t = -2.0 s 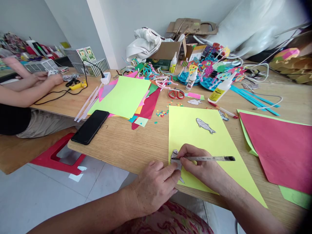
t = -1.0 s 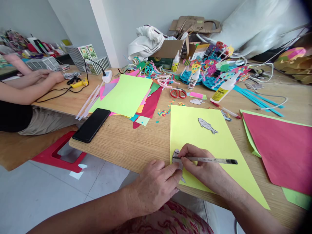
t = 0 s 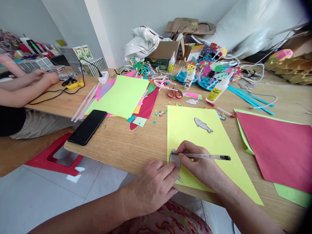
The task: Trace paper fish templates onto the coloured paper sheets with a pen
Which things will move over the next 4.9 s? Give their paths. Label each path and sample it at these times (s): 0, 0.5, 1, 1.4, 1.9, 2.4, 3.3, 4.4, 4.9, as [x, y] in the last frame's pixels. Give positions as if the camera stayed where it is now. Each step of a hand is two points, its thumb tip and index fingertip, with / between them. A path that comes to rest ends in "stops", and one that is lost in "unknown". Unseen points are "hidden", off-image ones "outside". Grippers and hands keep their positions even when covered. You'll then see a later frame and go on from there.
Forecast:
clear pen with black ends: [201, 156] [204, 156] [202, 172] [204, 167] [204, 158] [203, 158] [203, 155] stops
left hand: [176, 188]/[178, 173] [174, 178]/[178, 170] [175, 179]/[182, 169] [175, 179]/[181, 169] [177, 181]/[179, 174] [178, 182]/[180, 173] [177, 180]/[177, 177] [181, 176]/[177, 173] [180, 175]/[179, 170]

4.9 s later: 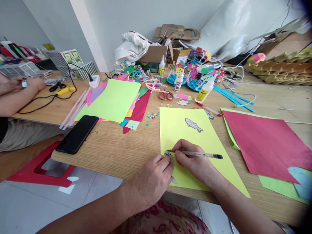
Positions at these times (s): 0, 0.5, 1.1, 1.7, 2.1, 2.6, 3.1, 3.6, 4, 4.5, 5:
clear pen with black ends: [195, 153] [196, 153] [196, 154] [200, 159] [197, 156] [200, 160] [206, 170] [209, 172] [199, 161] [197, 160] [205, 175]
right hand: [177, 153]/[175, 154] [178, 153]/[175, 154] [178, 153]/[175, 154] [181, 156]/[177, 156] [178, 153]/[175, 154] [181, 157]/[178, 157] [185, 162]/[183, 165] [186, 163]/[185, 166] [179, 154]/[177, 157] [178, 155]/[176, 158] [184, 164]/[183, 168]

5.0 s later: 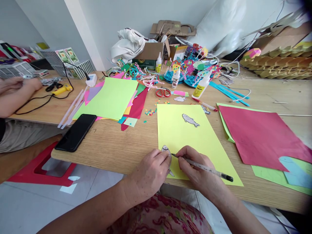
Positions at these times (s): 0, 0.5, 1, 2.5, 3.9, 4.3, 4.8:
clear pen with black ends: [200, 166] [201, 172] [202, 174] [203, 192] [213, 203] [213, 199] [211, 198]
right hand: [180, 157]/[180, 161] [181, 161]/[179, 164] [181, 162]/[179, 166] [180, 175]/[177, 179] [186, 185]/[185, 192] [185, 183]/[185, 190] [183, 182]/[183, 189]

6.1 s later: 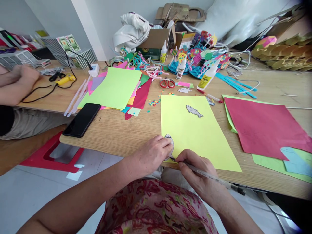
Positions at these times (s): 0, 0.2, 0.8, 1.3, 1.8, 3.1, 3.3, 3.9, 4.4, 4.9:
clear pen with black ends: [205, 174] [204, 175] [201, 175] [199, 176] [215, 171] [228, 172] [225, 172] [215, 174] [205, 166] [196, 174]
paper fish template: [171, 144] [171, 144] [171, 144] [171, 144] [171, 144] [155, 136] [145, 136] [147, 140] [169, 146] [170, 146]
left hand: [169, 154]/[172, 154] [169, 154]/[172, 154] [170, 154]/[173, 154] [170, 154]/[172, 154] [169, 154]/[171, 155] [152, 127]/[159, 135] [142, 128]/[148, 137] [147, 133]/[151, 142] [170, 137]/[180, 139] [162, 126]/[173, 130]
right hand: [181, 162]/[180, 168] [180, 163]/[179, 169] [178, 164]/[176, 170] [176, 166]/[175, 171] [186, 160]/[184, 163] [202, 155]/[198, 157] [203, 156]/[198, 156] [191, 157]/[186, 160] [187, 154]/[182, 148] [181, 157]/[175, 156]

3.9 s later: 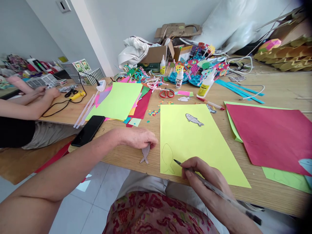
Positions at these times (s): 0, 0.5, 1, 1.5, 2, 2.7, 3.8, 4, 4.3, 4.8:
clear pen with black ends: [213, 189] [202, 179] [194, 188] [189, 186] [185, 186] [184, 186] [184, 188] stops
paper fish template: [145, 150] [167, 157] stops
left hand: [145, 143]/[149, 152] [167, 147]/[178, 149] [160, 136]/[171, 140] [152, 141]/[162, 148] [152, 148]/[167, 152] [156, 151]/[167, 153] [157, 151]/[166, 155] [157, 151]/[167, 155] [158, 151]/[167, 155] [161, 154]/[167, 155]
right hand: [187, 169]/[183, 172] [184, 166]/[179, 159] [179, 168]/[173, 168] [179, 171]/[171, 168] [179, 174]/[170, 169] [177, 173]/[169, 169] stops

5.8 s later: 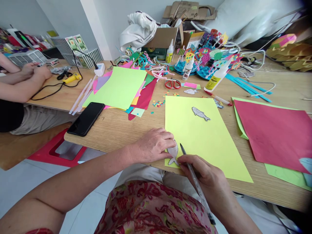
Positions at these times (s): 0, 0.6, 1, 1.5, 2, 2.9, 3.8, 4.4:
clear pen with black ends: [196, 181] [195, 183] [195, 184] [195, 183] [194, 182] [208, 173] [208, 175] [207, 183]
left hand: [175, 159]/[172, 148] [174, 159]/[173, 149] [177, 160]/[172, 149] [177, 161]/[172, 149] [176, 160]/[172, 149] [174, 151]/[172, 148] [173, 156]/[171, 148] [172, 155]/[171, 148]
right hand: [184, 164]/[178, 164] [184, 165]/[177, 165] [184, 165]/[178, 166] [182, 164]/[177, 164] [184, 164]/[176, 164] [182, 160]/[180, 164] [183, 162]/[181, 169] [180, 169]/[178, 176]

